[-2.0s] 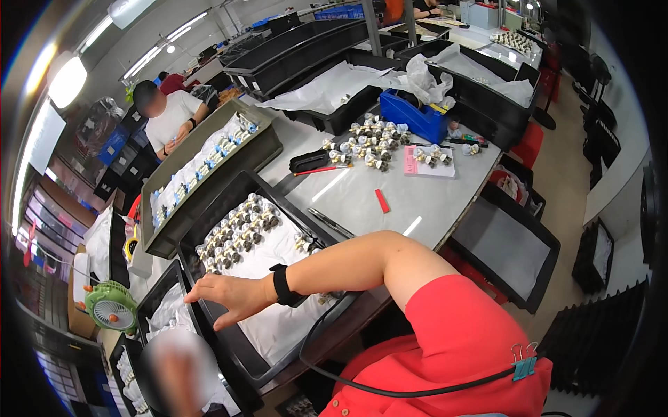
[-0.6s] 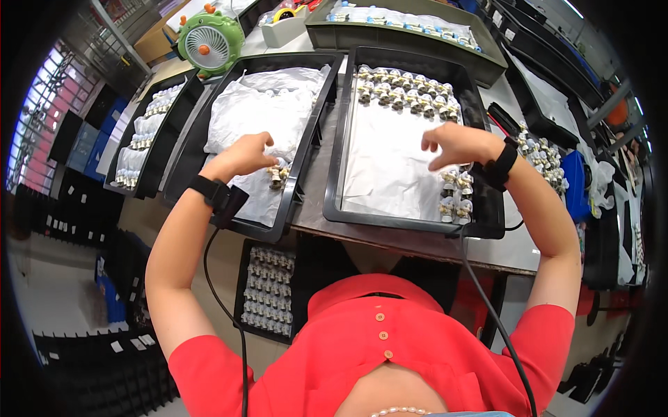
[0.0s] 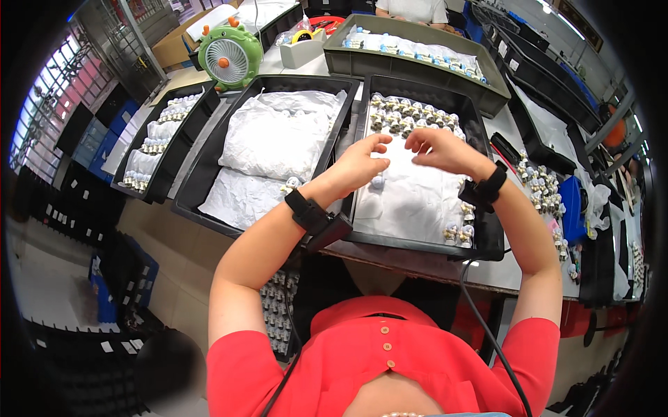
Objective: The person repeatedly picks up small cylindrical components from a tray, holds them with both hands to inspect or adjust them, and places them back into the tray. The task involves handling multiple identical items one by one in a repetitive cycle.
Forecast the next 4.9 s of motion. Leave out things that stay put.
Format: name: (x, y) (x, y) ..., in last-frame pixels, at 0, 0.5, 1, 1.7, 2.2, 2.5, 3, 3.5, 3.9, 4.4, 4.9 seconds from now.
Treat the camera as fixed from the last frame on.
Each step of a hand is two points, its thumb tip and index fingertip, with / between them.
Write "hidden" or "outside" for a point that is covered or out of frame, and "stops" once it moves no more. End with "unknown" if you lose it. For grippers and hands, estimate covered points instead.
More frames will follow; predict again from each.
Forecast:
small white figurine with pale blue hair: (377, 182) (380, 172) (383, 127) (382, 119) (379, 122) (378, 127) (381, 118) (384, 125) stops
left hand: (388, 160)/(389, 139) (376, 146)/(373, 130) (376, 140)/(381, 122) (359, 122)/(370, 109) (365, 126)/(369, 109) (365, 127)/(370, 113) (366, 126)/(367, 110) (375, 137)/(373, 113) (377, 141)/(372, 118) stops
right hand: (415, 161)/(409, 149) (385, 183)/(380, 164) (389, 145)/(394, 126) (397, 143)/(395, 122) (393, 145)/(396, 124) (403, 128)/(391, 135) (393, 145)/(397, 128) (383, 157)/(392, 138) (381, 157)/(390, 130) (379, 161)/(385, 123) (385, 151)/(386, 123)

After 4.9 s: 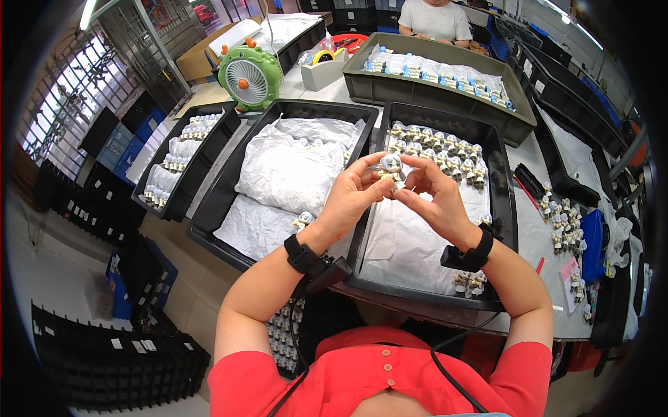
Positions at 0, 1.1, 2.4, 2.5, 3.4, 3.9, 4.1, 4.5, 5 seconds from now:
small white figurine with pale blue hair: (392, 172) (401, 181) (289, 190) (271, 204) (290, 220) (286, 222) stops
small white figurine with pale blue hair: (461, 281) (461, 281) (461, 281) (461, 281) (461, 281) (459, 279) (436, 236) (383, 172) (387, 180)
left hand: (391, 180)/(389, 156) (397, 191)/(395, 157) (297, 193)/(294, 177) (278, 203)/(275, 191) (289, 218)/(282, 216) (401, 198)/(409, 181) (413, 203)/(420, 185) (388, 173)/(393, 151) (388, 175)/(390, 162)
right hand: (399, 193)/(402, 162) (410, 177)/(403, 160) (409, 178)/(403, 161) (407, 177)/(401, 163) (413, 208)/(408, 197) (465, 285)/(457, 269) (446, 244)/(435, 223) (401, 192)/(400, 138) (391, 210)/(394, 157)

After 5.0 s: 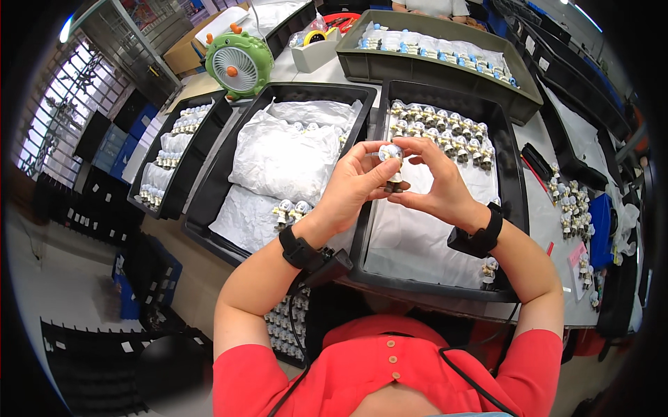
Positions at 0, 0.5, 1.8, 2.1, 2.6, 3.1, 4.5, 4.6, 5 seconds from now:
small white figurine with pale blue hair: (391, 168) (403, 166) (399, 174) (399, 173) (396, 172) (399, 170) (266, 213) stops
left hand: (391, 159)/(392, 144) (385, 154)/(401, 135) (388, 155)/(413, 150) (376, 147)/(410, 153) (382, 149)/(405, 149) (396, 162)/(403, 149) (288, 161)/(286, 152) (313, 137)/(317, 128) (389, 156)/(399, 148)
right hand: (395, 196)/(397, 140) (396, 195)/(406, 135) (390, 203)/(402, 147) (389, 205)/(400, 147) (389, 204)/(400, 143) (393, 200)/(400, 145) (420, 162)/(418, 152) (429, 171)/(427, 160) (494, 215)/(495, 195)

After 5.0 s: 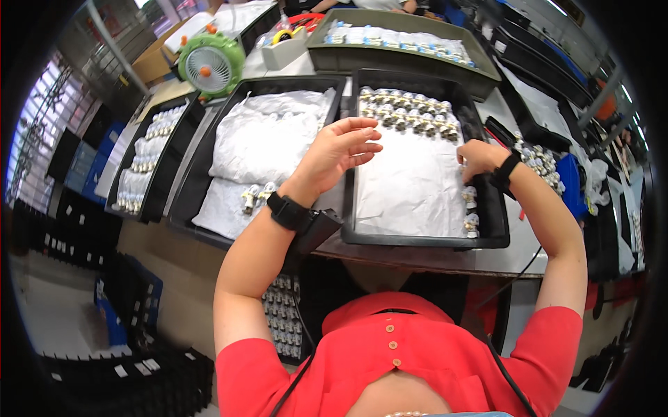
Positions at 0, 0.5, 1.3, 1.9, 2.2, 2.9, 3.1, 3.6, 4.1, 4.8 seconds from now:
small white figurine with pale blue hair: (464, 167) (407, 138) (379, 132) (388, 126) (385, 130) (393, 132) (395, 127) (391, 127) (387, 128) (386, 136)
left hand: (370, 127)/(377, 122) (357, 113)/(362, 108) (382, 146)/(379, 126) (367, 125)/(387, 120) (365, 125)/(383, 127) (374, 141)/(391, 132) (376, 144)/(394, 128) (377, 139)/(392, 129) (367, 129)/(390, 134) (372, 136)/(378, 133)
right hand: (468, 182)/(466, 164) (424, 145)/(414, 122) (376, 167)/(370, 121) (379, 173)/(384, 101) (380, 173)/(383, 103) (382, 172)/(390, 103) (381, 169)/(391, 103) (379, 170)/(382, 112) (379, 174)/(375, 115) (377, 175)/(377, 120)

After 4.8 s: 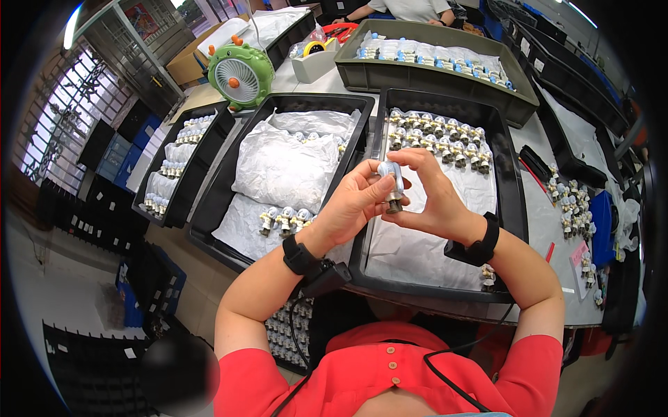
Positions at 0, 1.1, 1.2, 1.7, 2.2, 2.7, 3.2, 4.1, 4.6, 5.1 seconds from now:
small white figurine with pale blue hair: (391, 186) (361, 188) (289, 190) (264, 204) (262, 208) (259, 212) stops
small white figurine with pale blue hair: hidden (498, 233) (493, 229) (426, 220) (397, 181) (394, 178) (390, 177) (392, 179) (391, 178) (387, 177)
left hand: (386, 174)/(396, 167) (371, 200)/(379, 175) (300, 200)/(305, 177) (263, 210)/(261, 199) (329, 161)/(332, 141) (405, 190)/(395, 152) (376, 166)/(388, 144) (378, 165)/(402, 160) (376, 160)/(399, 154) (371, 157)/(393, 155)
right hand: (390, 215)/(392, 157) (498, 246)/(496, 225) (494, 240)/(493, 222) (427, 226)/(422, 205) (399, 192)/(403, 156) (398, 196)/(398, 150) (390, 213)/(404, 133) (392, 207)/(402, 139) (390, 212)/(404, 134) (389, 211)/(399, 140)

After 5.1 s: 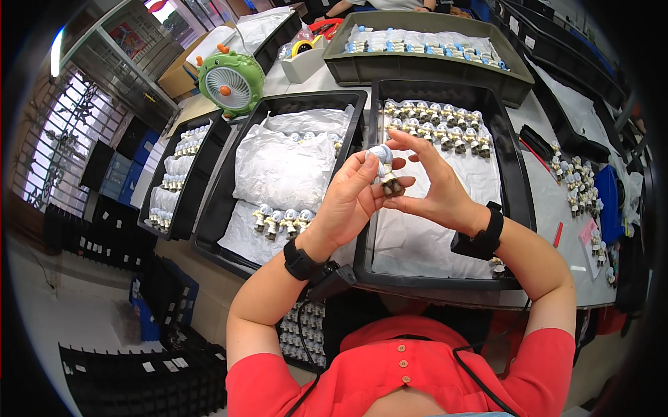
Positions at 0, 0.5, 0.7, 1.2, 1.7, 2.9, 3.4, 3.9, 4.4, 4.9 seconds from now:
small white figurine with pale blue hair: (384, 170) (379, 160) (383, 152) (384, 155) (380, 162) (251, 207) (255, 208) hidden hidden hidden
left hand: (366, 151)/(389, 147) (376, 160)/(377, 136) (384, 167)/(371, 128) (384, 168)/(371, 129) (382, 163)/(375, 135) (250, 209)/(250, 202) (254, 211)/(254, 204) (360, 127)/(362, 119) (362, 82)/(357, 72) (378, 73)/(385, 68)
right hand: (390, 205)/(393, 131) (394, 192)/(392, 148) (399, 182)/(399, 136) (400, 182)/(396, 133) (395, 191)/(390, 142) (406, 172)/(396, 139) (403, 188)/(392, 174) (401, 174)/(399, 167) (374, 235)/(376, 171) (384, 201)/(380, 173)

